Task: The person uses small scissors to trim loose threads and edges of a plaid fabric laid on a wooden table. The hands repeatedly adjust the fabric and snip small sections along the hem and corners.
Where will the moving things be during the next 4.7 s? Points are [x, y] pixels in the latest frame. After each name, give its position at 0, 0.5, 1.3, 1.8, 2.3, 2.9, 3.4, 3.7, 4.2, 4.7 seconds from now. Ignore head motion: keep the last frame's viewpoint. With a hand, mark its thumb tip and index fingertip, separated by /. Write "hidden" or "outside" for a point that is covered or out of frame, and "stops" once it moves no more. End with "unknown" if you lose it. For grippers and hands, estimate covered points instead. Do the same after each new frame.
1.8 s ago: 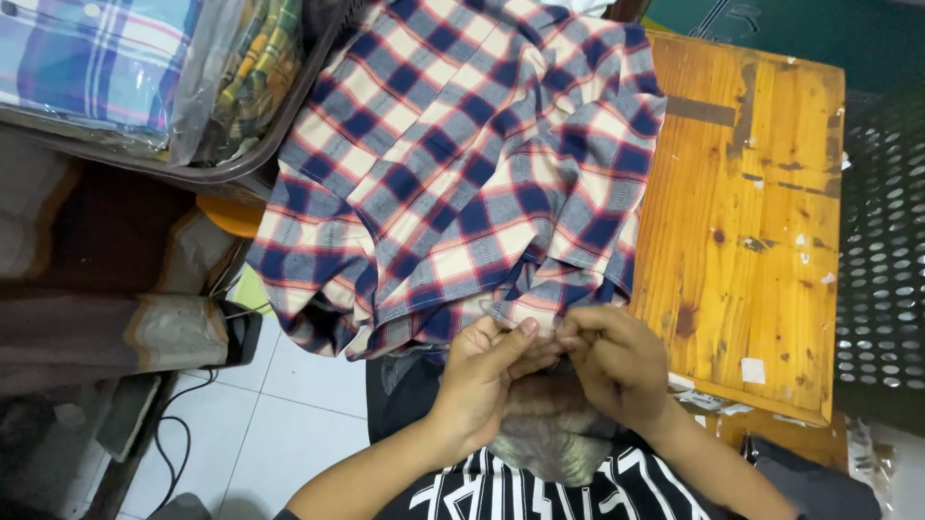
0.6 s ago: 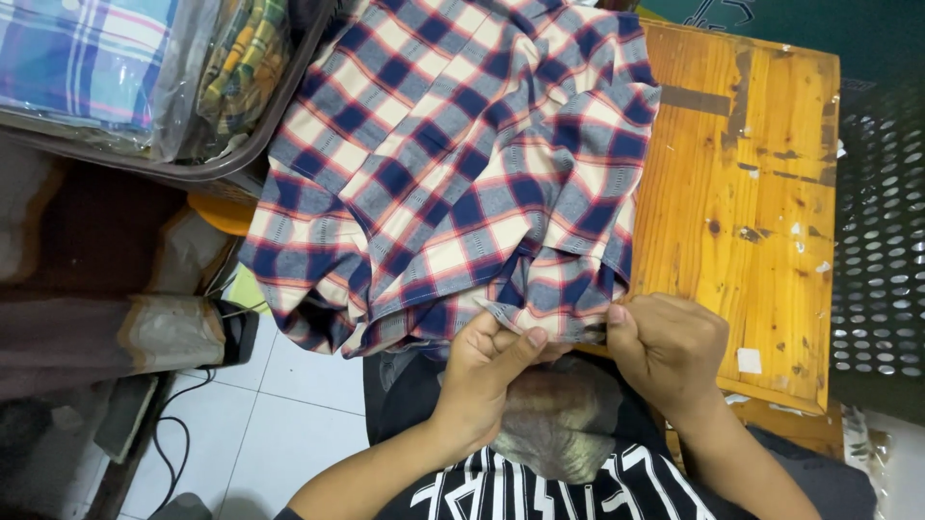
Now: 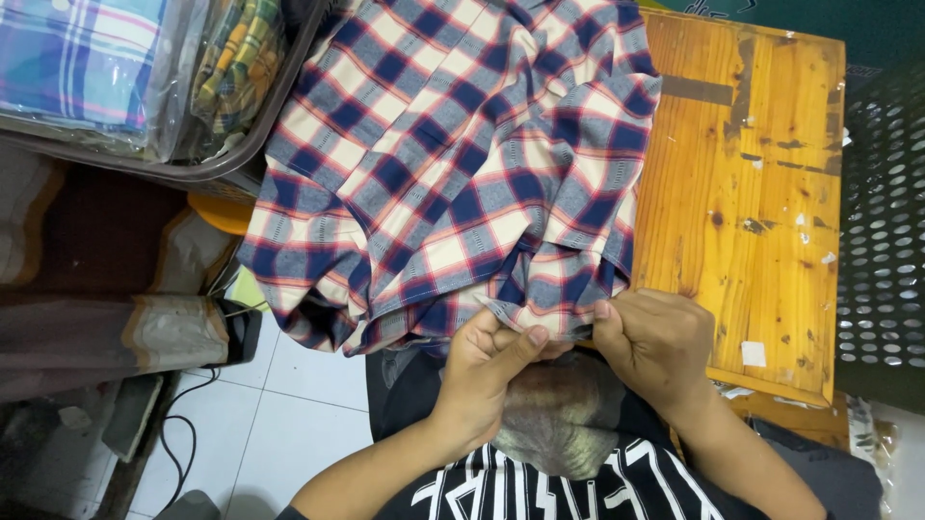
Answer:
small black thread scissors: hidden hidden hidden [624, 344] [611, 346] [594, 350] [613, 375] [615, 330] [619, 268] [700, 300]
left hand: [544, 332]/[541, 323] [545, 336]/[544, 318] [548, 342]/[541, 333] [543, 332]/[509, 352] [533, 323]/[533, 320] [530, 320]/[536, 312] [508, 309]/[520, 309] [495, 304]/[512, 297] [487, 317]/[503, 316] [445, 314]/[451, 311]
right hand: [603, 298]/[619, 341] [610, 301]/[617, 340] [603, 303]/[614, 340] [628, 394]/[594, 330] [585, 332]/[589, 335] [588, 361]/[579, 359] [565, 347]/[570, 323] [622, 346]/[616, 353] [596, 262]/[604, 239] [681, 287]/[681, 303]

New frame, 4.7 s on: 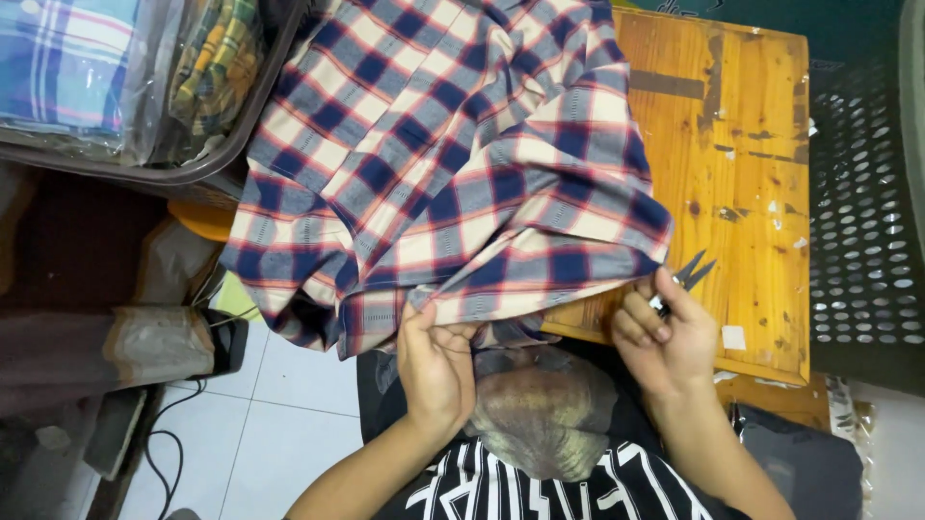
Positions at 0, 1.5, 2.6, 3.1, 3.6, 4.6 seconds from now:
navy, red and cream plaid shirt: [437, 173] [446, 175] [433, 175] [422, 176] [421, 179] [417, 184]
small black thread scissors: [679, 285] [666, 299] [628, 320] [615, 303] [617, 290] [569, 319]
left hand: [433, 308]/[438, 305] [499, 327]/[512, 301] [585, 317]/[572, 297] [555, 316]/[544, 331] [548, 314]/[538, 329] [551, 326]/[544, 331]
right hand: [661, 273]/[662, 288] [642, 295]/[631, 312] [581, 330]/[583, 328] [554, 307]/[599, 267] [588, 291]/[581, 279] [581, 291]/[611, 330]

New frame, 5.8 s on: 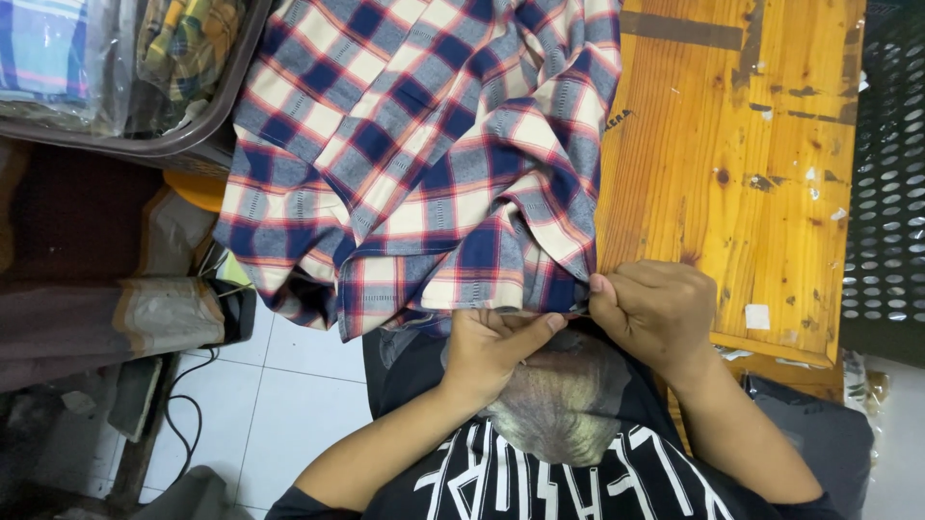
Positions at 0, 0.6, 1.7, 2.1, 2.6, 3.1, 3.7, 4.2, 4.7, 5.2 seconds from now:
navy, red and cream plaid shirt: [423, 153] [424, 153] [426, 153] [425, 153] [427, 153] [434, 153] [448, 149] [461, 146] [460, 152] [452, 150]
small black thread scissors: [581, 306] [582, 307] [585, 305] [582, 305] [636, 290] [686, 276] [759, 262] [792, 254] [735, 318] [671, 391]
left hand: [562, 315]/[561, 319] [563, 314]/[560, 315] [566, 316]/[563, 314] [568, 316]/[560, 315] [556, 312]/[553, 309] [508, 283]/[519, 281] [475, 279]/[491, 269] [485, 289]/[517, 291] [529, 300]/[549, 309] [508, 291]/[513, 315]
right hand: [596, 272]/[627, 318] [598, 271]/[625, 319] [598, 272]/[627, 321] [594, 270]/[628, 318] [613, 275]/[626, 309] [626, 259]/[666, 288] [714, 245]/[742, 269] [747, 230]/[774, 255] [592, 322]/[644, 317] [643, 330]/[638, 338]

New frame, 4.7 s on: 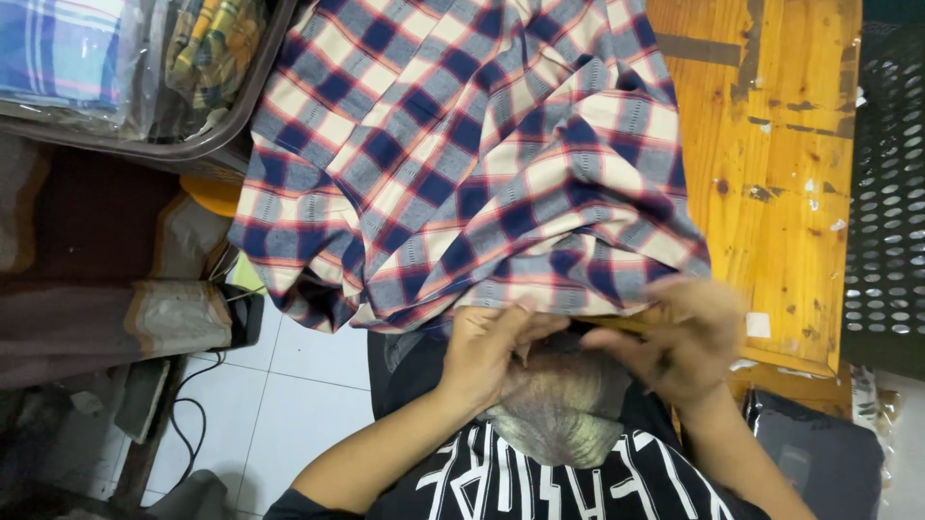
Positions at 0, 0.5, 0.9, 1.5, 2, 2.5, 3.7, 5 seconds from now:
small black thread scissors: [731, 325] [667, 395] [843, 390] [764, 394] [699, 357] [639, 330] [642, 302] [646, 294]
left hand: [530, 305]/[550, 315] [510, 297]/[515, 320] [534, 305]/[545, 297] [547, 326]/[547, 291] [552, 331]/[540, 284] [542, 331]/[539, 285] [560, 339]/[546, 322] [548, 309]/[544, 302]
right hand: [591, 327]/[642, 323] [641, 335]/[636, 344] [756, 318]/[786, 367] [678, 355]/[729, 389] [629, 347]/[694, 362] [576, 310]/[633, 342] [578, 294]/[629, 322] [585, 290]/[635, 317]

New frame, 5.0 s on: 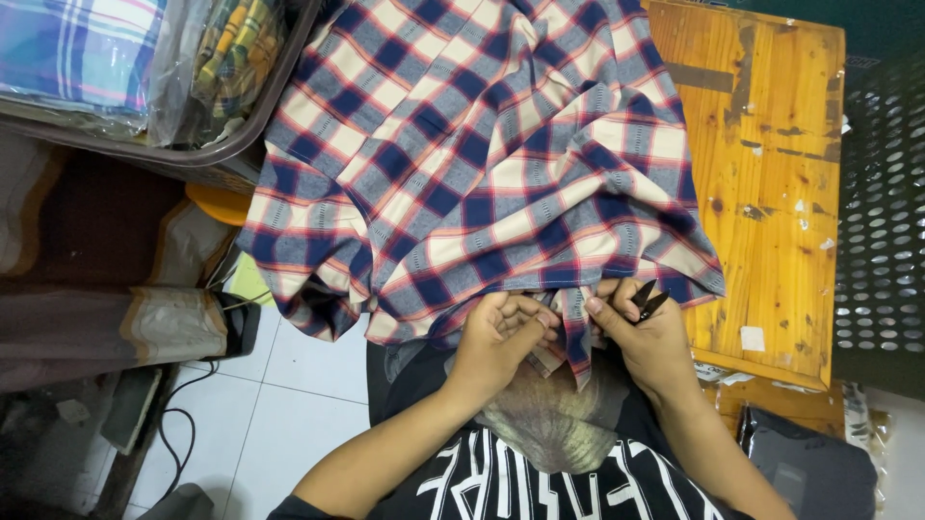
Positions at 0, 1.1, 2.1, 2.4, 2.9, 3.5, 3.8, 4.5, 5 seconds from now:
small black thread scissors: [645, 303] [691, 296] [668, 318] [690, 309] [732, 291] [740, 275] [770, 265] [817, 240] hidden
left hand: [549, 317]/[546, 310] [501, 284]/[524, 301] [492, 283]/[506, 290] [520, 304]/[530, 315] [477, 270]/[456, 239] [457, 297]/[456, 268] [483, 340]/[464, 319] [472, 325]/[470, 322] [551, 345]/[542, 323]
right hand: [586, 299]/[634, 326] [665, 264]/[689, 291] [628, 284]/[670, 309] [590, 288]/[616, 324] [657, 265]/[712, 310] [680, 258]/[725, 292] [699, 247]/[751, 285] [775, 216]/[796, 253] [568, 323]/[622, 342]

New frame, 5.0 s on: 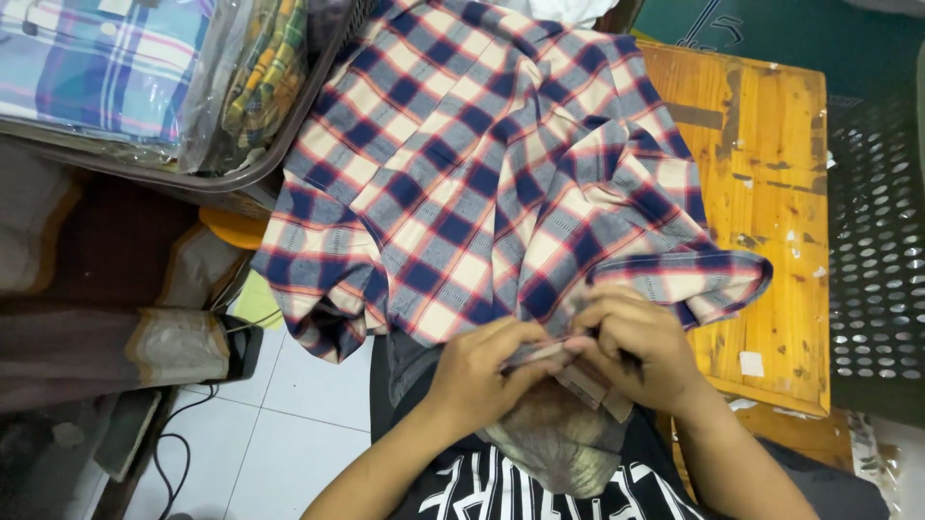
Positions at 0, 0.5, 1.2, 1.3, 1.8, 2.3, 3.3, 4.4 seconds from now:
small black thread scissors: hidden hidden hidden hidden [711, 356] [741, 370] hidden hidden
left hand: [553, 361]/[544, 340] [498, 319]/[496, 311] [478, 301]/[487, 304] [478, 300]/[486, 303] [451, 284]/[459, 287] [437, 271]/[439, 271] [461, 284]/[460, 273] [480, 305]/[481, 287]
right hand: [569, 340]/[620, 358] [668, 219]/[703, 276] [621, 348]/[684, 375] [619, 350]/[678, 373] [646, 341]/[695, 374] [683, 337]/[711, 390] [598, 384]/[651, 427] [819, 406]/[821, 424]

